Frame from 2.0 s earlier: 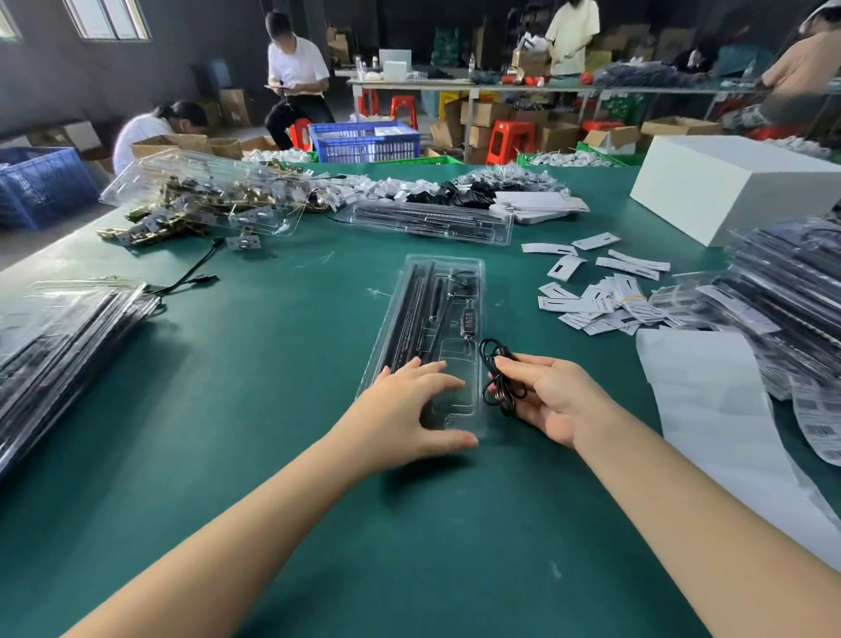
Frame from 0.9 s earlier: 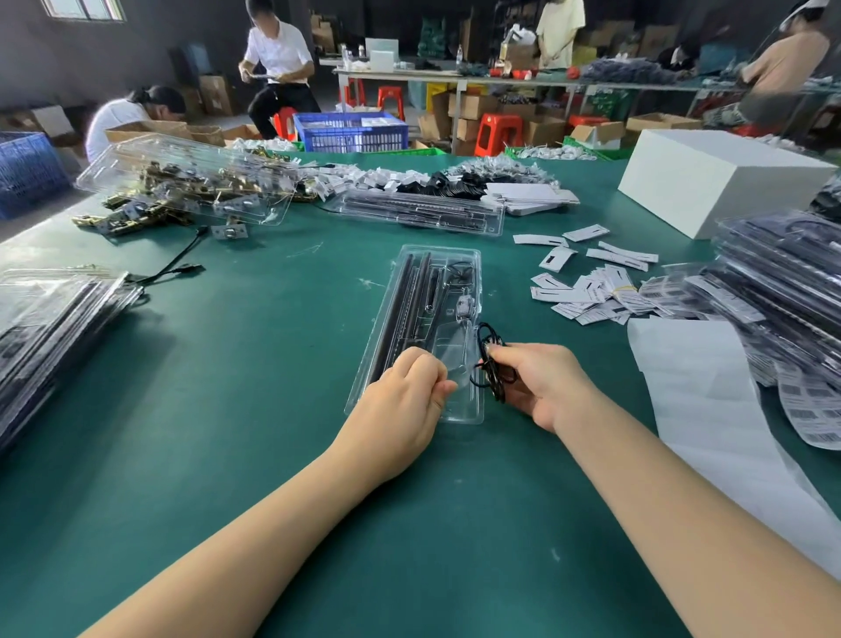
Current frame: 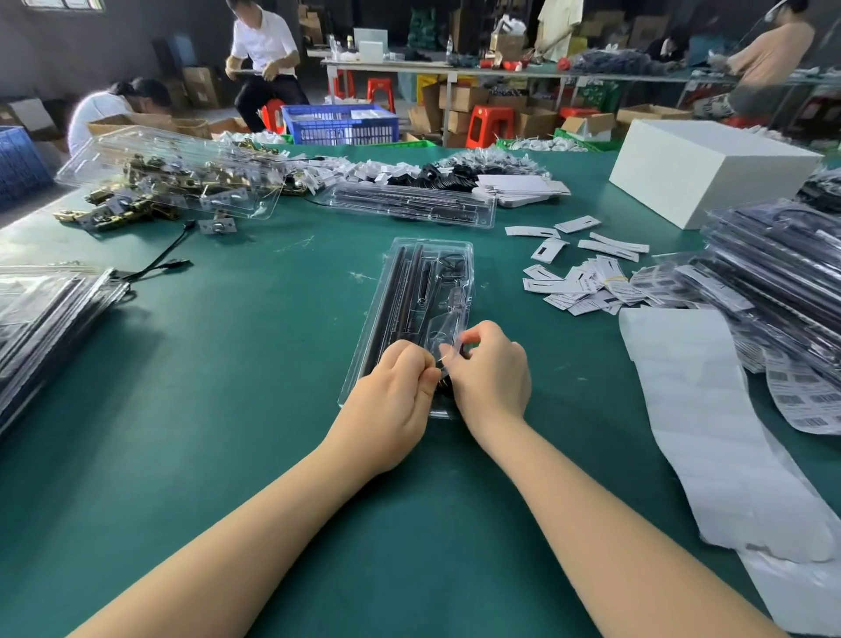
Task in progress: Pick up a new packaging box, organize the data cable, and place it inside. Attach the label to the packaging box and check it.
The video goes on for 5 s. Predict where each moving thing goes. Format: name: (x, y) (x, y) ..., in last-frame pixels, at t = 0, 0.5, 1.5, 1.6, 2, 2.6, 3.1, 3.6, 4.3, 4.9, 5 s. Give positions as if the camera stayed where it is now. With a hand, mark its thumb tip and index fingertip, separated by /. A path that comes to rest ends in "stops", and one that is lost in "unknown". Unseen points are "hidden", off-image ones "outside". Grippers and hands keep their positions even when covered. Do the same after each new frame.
coiled black data cable: (445, 374) (450, 366) (448, 359) (453, 363) (456, 364) (455, 361) (442, 351) stops
small white printed label card: hidden hidden hidden hidden hidden hidden hidden (546, 272) (522, 312) (534, 298) (535, 298)
left hand: (432, 367)/(426, 375) (444, 386)/(430, 391) (464, 391)/(446, 347) (471, 391)/(449, 352) (470, 389)/(447, 353) (484, 417)/(454, 366) (463, 402)/(434, 368) (454, 377)/(427, 368) (455, 379)/(425, 375) stops
right hand: (449, 339)/(462, 341) (457, 360)/(455, 344) (446, 392)/(458, 330) (446, 392)/(449, 335) (447, 393)/(451, 344) (499, 365)/(504, 312) (549, 290)/(551, 289) (542, 242)/(546, 260) (551, 294)/(535, 285) (522, 310)/(536, 303) (523, 310)/(537, 304)

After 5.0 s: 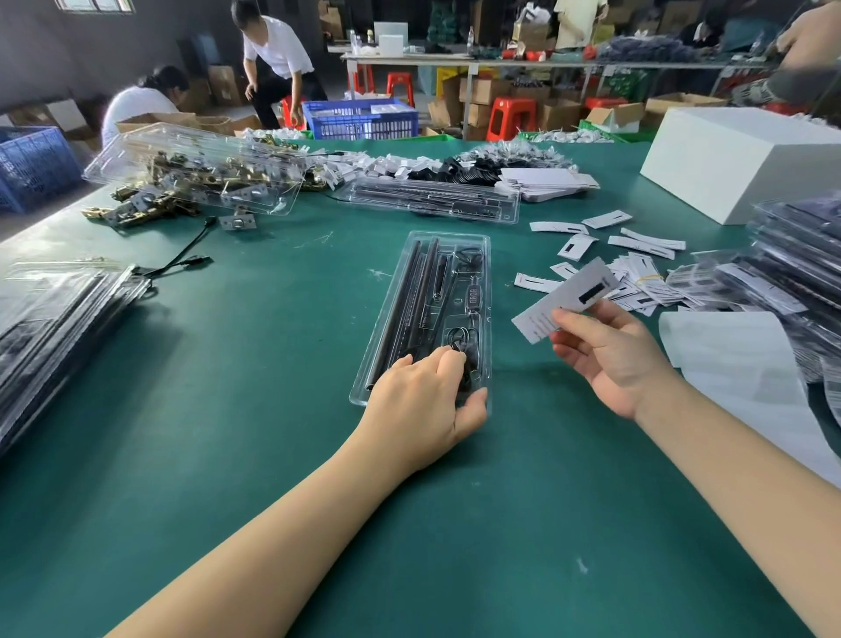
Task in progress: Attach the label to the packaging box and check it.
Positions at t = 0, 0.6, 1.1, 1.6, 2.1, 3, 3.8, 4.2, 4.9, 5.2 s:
coiled black data cable: (464, 354) (465, 353) (460, 352) (462, 353) (463, 353) (466, 358) (466, 383) (467, 387) (471, 380) (478, 377)
small white printed label card: (565, 300) (527, 341) (491, 363) (520, 377) (529, 381) (505, 344) (461, 343) stops
left hand: (477, 385)/(445, 381) (477, 387)/(446, 383) (479, 381)/(451, 367) (479, 377)/(455, 362) (473, 372)/(455, 359) (475, 375)/(453, 361) (481, 384)/(454, 371) (481, 412)/(454, 375) (476, 402)/(473, 343) (478, 403)/(473, 338)
right hand: (551, 312)/(567, 306) (536, 344)/(542, 310) (491, 361)/(491, 354) (513, 380)/(497, 374) (518, 384)/(502, 380) (500, 341)/(498, 337) (479, 332)/(475, 338) (476, 344)/(482, 335) (491, 365)/(489, 352) (484, 386)/(479, 372)

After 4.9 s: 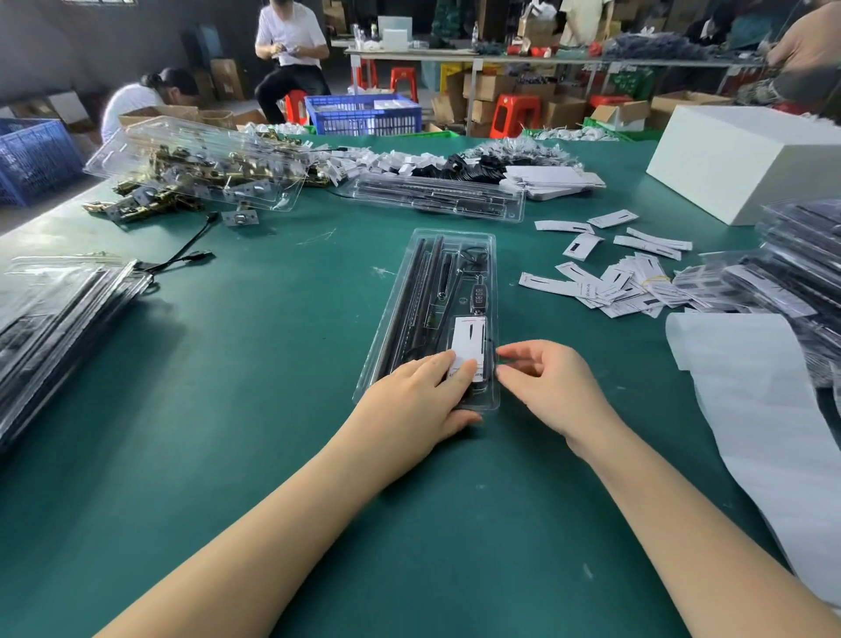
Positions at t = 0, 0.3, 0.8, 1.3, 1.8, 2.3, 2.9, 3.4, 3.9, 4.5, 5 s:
coiled black data cable: (476, 380) (483, 378) (484, 375) (482, 372) (492, 386) (499, 383) (499, 383) (499, 383) (499, 383) (498, 364) (494, 365)
left hand: (481, 403)/(478, 343) (482, 404)/(478, 338) (468, 423)/(460, 363) (469, 418)/(462, 360) (485, 407)/(472, 356) (487, 412)/(474, 388) (493, 407)/(463, 392) (494, 405)/(465, 382) (492, 404)/(462, 382) (486, 404)/(457, 393) (481, 406)/(453, 398)
right hand: (496, 366)/(494, 352) (489, 386)/(484, 373) (481, 373)/(495, 330) (488, 360)/(486, 354) (494, 348)/(508, 367) (491, 346)/(496, 338) (504, 409)/(498, 367) (494, 419)/(501, 390) (472, 386)/(472, 383) (475, 368)/(489, 346) (473, 370)/(487, 344)

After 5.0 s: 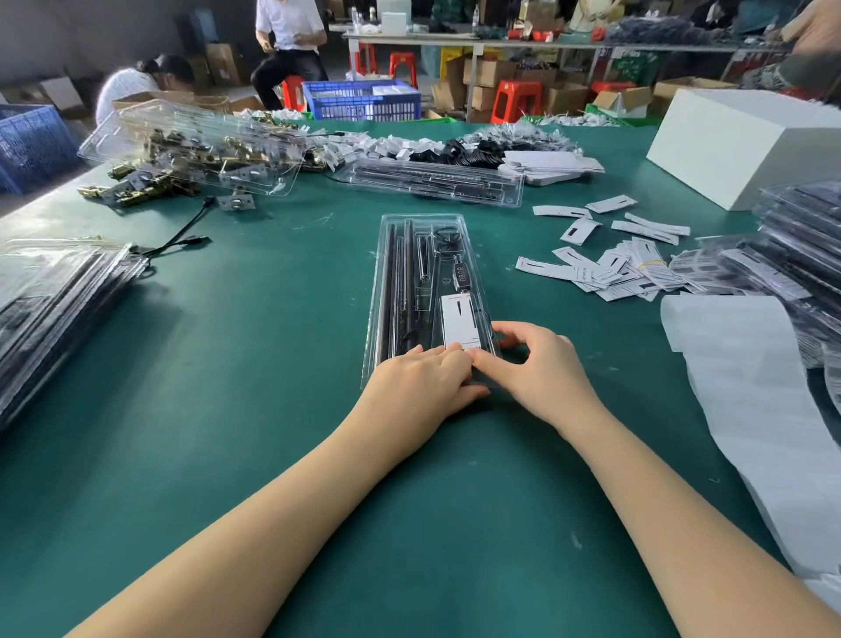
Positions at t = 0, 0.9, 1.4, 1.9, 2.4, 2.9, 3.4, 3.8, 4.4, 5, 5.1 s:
right hand: (467, 350)/(481, 326) (473, 326)/(488, 309) (490, 320)/(488, 321) (483, 326)/(486, 323) (467, 330)/(479, 330) (469, 328)/(481, 317) (472, 331)/(481, 323) (475, 331)/(486, 322) (472, 332)/(484, 331) stops

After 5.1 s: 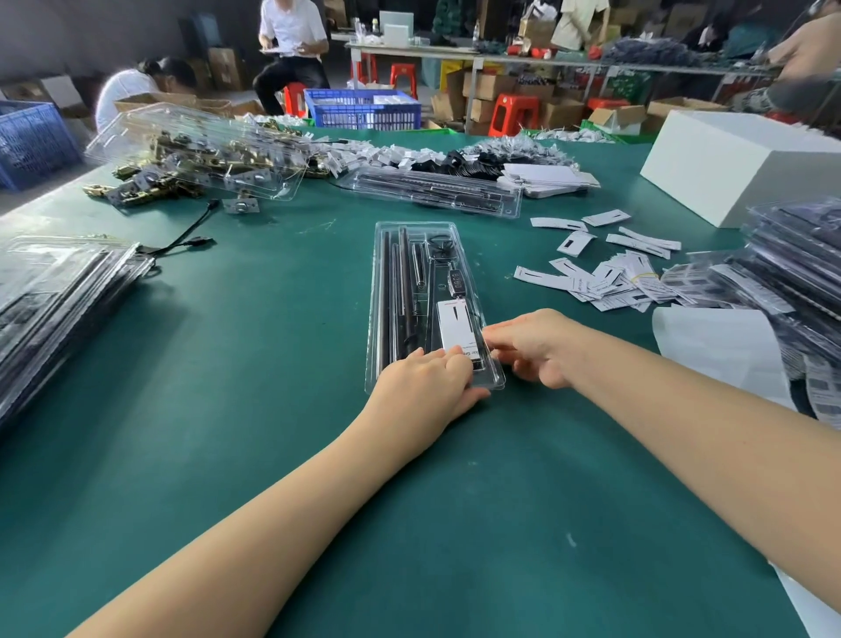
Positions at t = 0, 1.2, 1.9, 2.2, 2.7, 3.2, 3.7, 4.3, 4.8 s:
clear plastic blister pack with black rods: (428, 303) (427, 303) (425, 302) (427, 302) (426, 303) (423, 305) (422, 303) (417, 300) (417, 290)
left hand: (482, 387)/(449, 380) (485, 382)/(454, 369) (475, 393)/(446, 387) (478, 396)/(448, 392) (482, 396)/(453, 389) (478, 385)/(452, 385) (479, 383)/(453, 380) (479, 374)/(466, 366) (466, 377)/(449, 376)
right hand: (478, 341)/(478, 337) (480, 341)/(482, 336) (470, 333)/(472, 310) (472, 333)/(474, 322) (472, 316)/(479, 328) (474, 293)/(486, 324) (470, 283)/(480, 307) (470, 380)/(489, 373) (454, 366)/(451, 365)

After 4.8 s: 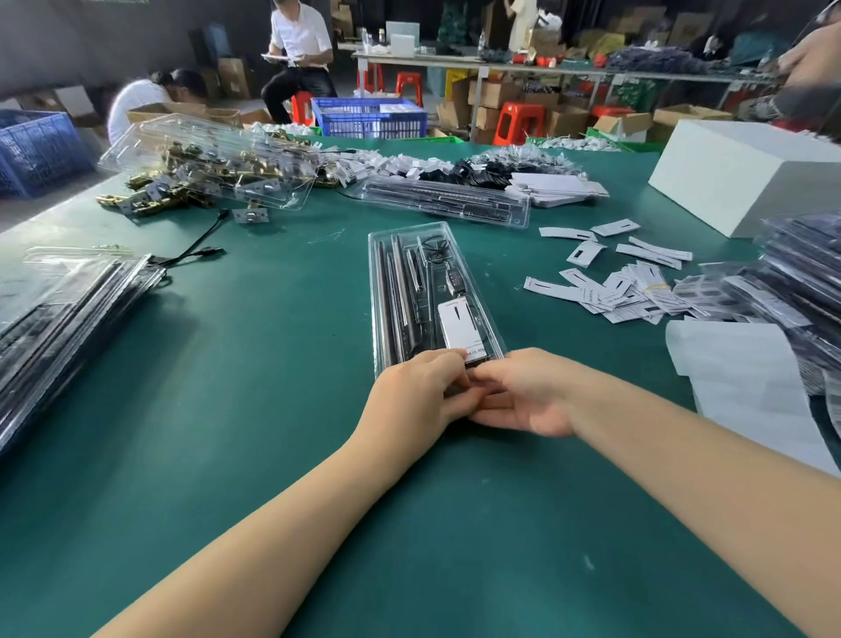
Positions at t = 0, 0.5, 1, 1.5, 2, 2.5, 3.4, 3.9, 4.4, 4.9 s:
clear plastic blister pack with black rods: (427, 303) (423, 304) (432, 300) (438, 306) (417, 304) (461, 264) (454, 353) (460, 352) (460, 350) (466, 349)
small white printed label card: (460, 329) (457, 328) (479, 315) (484, 321) (457, 329) (495, 302) (510, 339) (518, 359) stops
long white label backing sheet: (752, 401) (752, 401) (752, 401) (752, 401) (752, 401) (752, 401) (752, 401) (752, 401) (754, 407) (744, 306)
left hand: (477, 391)/(459, 389) (474, 381)/(455, 386) (404, 330)/(411, 323) (396, 343)/(405, 326) (401, 344)/(408, 330) (395, 322)/(406, 301) (456, 387)/(473, 362) (458, 372)/(488, 356) (459, 370)/(484, 360) (457, 370)/(473, 347)
right hand: (464, 379)/(461, 378) (471, 377)/(477, 370) (506, 356)/(511, 353) (510, 369)/(518, 360) (462, 348)/(467, 367) (508, 253)/(490, 279) (530, 386)/(500, 357) (632, 316)/(622, 293) (665, 340)/(681, 317) (622, 212)/(611, 210)

